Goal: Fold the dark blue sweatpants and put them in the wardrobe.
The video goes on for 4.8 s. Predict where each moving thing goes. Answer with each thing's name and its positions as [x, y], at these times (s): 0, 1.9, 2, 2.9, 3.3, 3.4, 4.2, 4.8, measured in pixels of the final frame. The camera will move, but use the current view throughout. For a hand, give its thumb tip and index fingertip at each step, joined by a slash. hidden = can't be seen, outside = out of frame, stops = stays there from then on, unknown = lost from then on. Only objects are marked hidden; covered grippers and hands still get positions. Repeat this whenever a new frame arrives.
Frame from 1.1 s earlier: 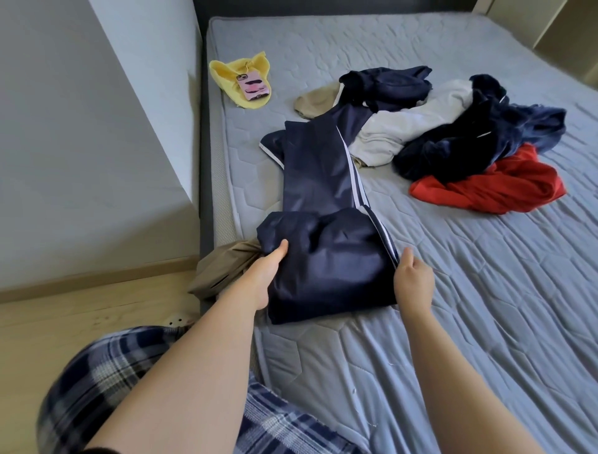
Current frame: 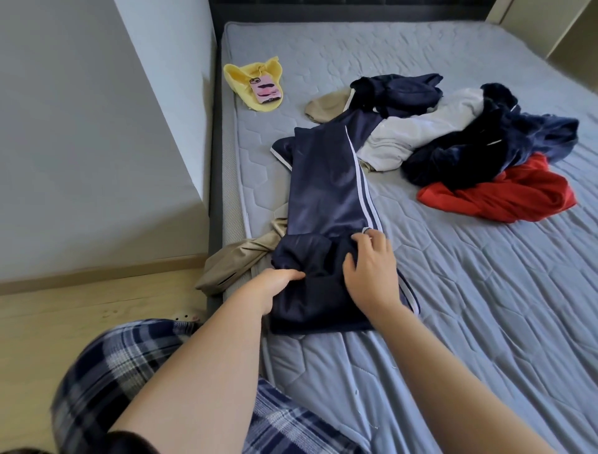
dark blue sweatpants with white stripes: [329, 243] outside outside [284, 245] [277, 264] [278, 263] [274, 261] [268, 259]

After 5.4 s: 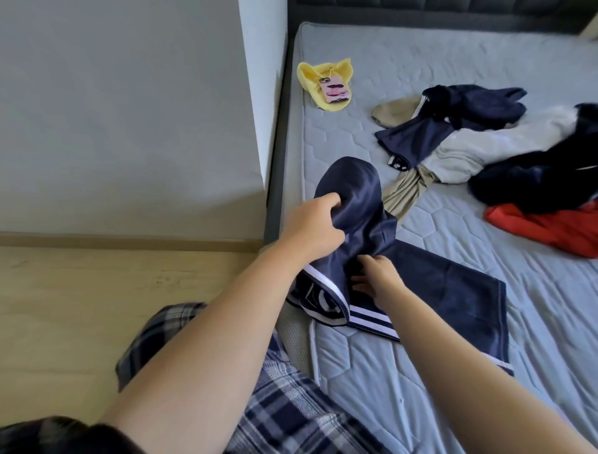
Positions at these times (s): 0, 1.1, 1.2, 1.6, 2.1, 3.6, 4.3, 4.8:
dark blue sweatpants with white stripes: [364, 248] [345, 256] [348, 255] [341, 265] [347, 271] [321, 251] [365, 265] [367, 277]
left hand: [329, 228]/[334, 213] [319, 234]/[324, 218] [323, 240]/[319, 216] [311, 241]/[294, 235] [324, 258]/[299, 252] [328, 217]/[328, 224] [333, 242]/[311, 243] [354, 250]/[333, 244]
right hand: [358, 261]/[352, 263] [395, 220]/[360, 234] [375, 224]/[359, 241] [344, 290]/[337, 280] [342, 281]/[348, 279] [326, 251]/[315, 247] [389, 276]/[395, 279] [408, 238]/[406, 259]

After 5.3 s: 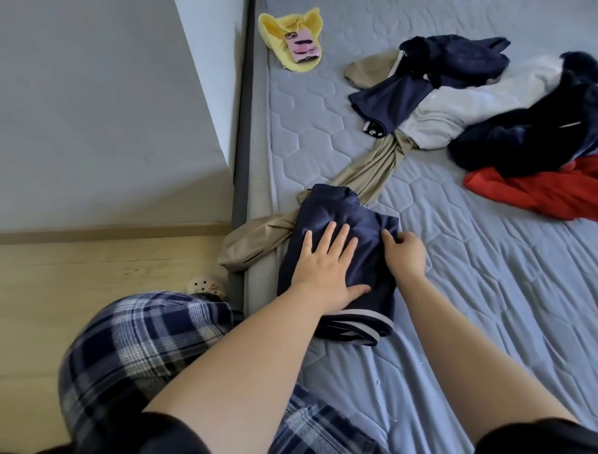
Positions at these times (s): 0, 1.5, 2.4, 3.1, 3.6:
dark blue sweatpants with white stripes: [341, 262] [54, 157] hidden hidden hidden
left hand: [367, 283]/[353, 234] [21, 157]/[12, 133] unknown
right hand: [385, 228]/[389, 247] [23, 132]/[43, 137] unknown

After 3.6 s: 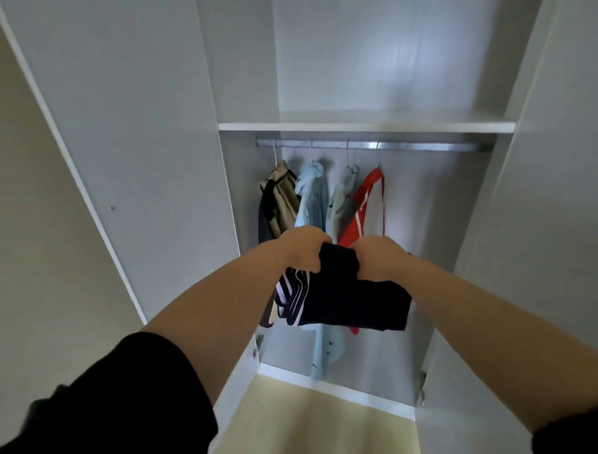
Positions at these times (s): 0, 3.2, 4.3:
dark blue sweatpants with white stripes: [344, 290] [296, 91] [236, 73]
left hand: [316, 264]/[326, 255] [284, 110]/[286, 94] [410, 125]/[433, 64]
right hand: [359, 265]/[357, 266] [303, 109]/[306, 106] [483, 95]/[509, 50]

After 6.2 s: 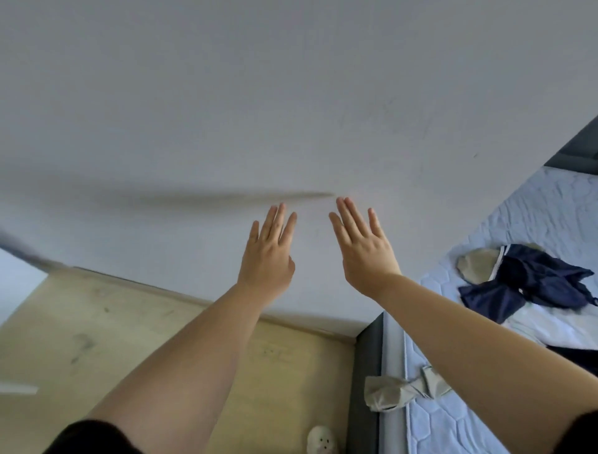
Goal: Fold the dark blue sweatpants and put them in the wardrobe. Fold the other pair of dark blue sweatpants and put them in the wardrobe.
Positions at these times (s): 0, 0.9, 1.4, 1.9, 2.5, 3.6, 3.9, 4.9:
dark blue sweatpants with white stripes: [528, 281] [528, 281] [528, 281] [528, 281] [528, 281] [451, 326] [452, 331] [443, 332]
khaki trousers: [425, 384] [425, 384] [425, 384] [477, 374] [477, 398] [459, 435] stops
left hand: [287, 251]/[290, 208] [341, 336]/[341, 309] [404, 377]/[403, 347] [416, 396]/[414, 374] [416, 384]/[418, 382] [402, 362]/[411, 373] [408, 407]/[419, 391] [425, 390]/[415, 363]
right hand: [354, 249]/[338, 210] [373, 323]/[366, 300] [437, 372]/[434, 347] [456, 383]/[448, 376] [454, 399]/[441, 393] [446, 378]/[435, 370] [444, 395]/[433, 377] [438, 393]/[428, 384]

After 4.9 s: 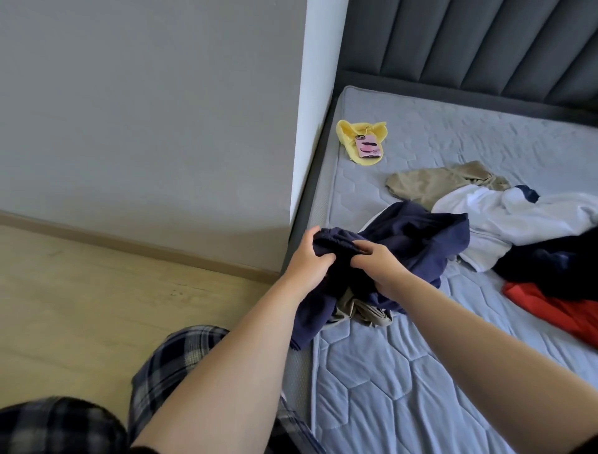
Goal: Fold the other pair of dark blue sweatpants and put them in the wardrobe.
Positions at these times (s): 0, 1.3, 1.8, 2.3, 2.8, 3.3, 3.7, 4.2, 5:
dark blue sweatpants with white stripes: [388, 253] outside [41, 181] [77, 185] [92, 207] [82, 212] [79, 225] [13, 159] [32, 188]

